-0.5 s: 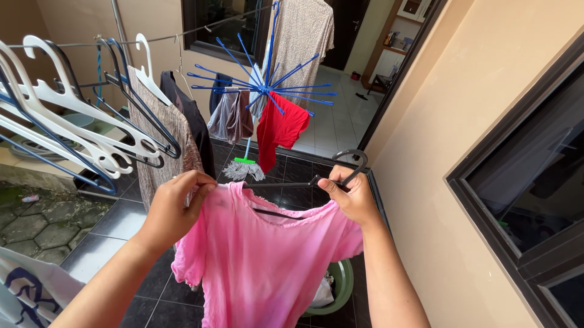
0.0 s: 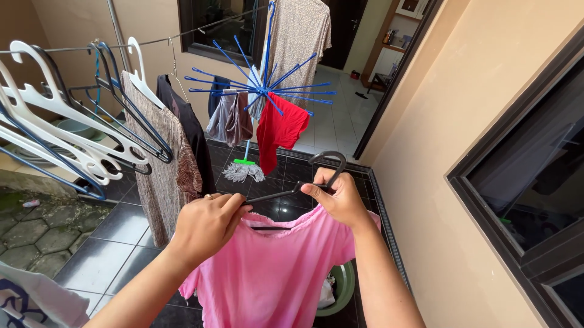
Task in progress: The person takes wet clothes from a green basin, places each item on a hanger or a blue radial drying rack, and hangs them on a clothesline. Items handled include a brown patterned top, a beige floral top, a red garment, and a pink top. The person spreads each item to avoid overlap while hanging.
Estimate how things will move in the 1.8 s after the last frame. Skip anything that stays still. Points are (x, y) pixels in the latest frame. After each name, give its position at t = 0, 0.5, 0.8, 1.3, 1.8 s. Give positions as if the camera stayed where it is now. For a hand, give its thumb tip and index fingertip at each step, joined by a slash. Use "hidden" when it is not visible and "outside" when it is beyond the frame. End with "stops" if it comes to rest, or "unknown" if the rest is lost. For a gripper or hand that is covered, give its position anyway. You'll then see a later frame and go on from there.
pink top: (265, 269) (264, 267) (234, 256) (212, 250) (217, 256)
black plastic hanger: (301, 190) (287, 179) (256, 157) (215, 143) (230, 153)
left hand: (245, 209)/(238, 205) (237, 196)/(224, 197) (195, 176)/(178, 181) (150, 170)/(139, 180) (124, 235)/(113, 209)
right hand: (303, 184)/(321, 197) (294, 184)/(300, 170) (314, 178)/(315, 174) (314, 180)/(324, 173) (307, 178)/(304, 168)

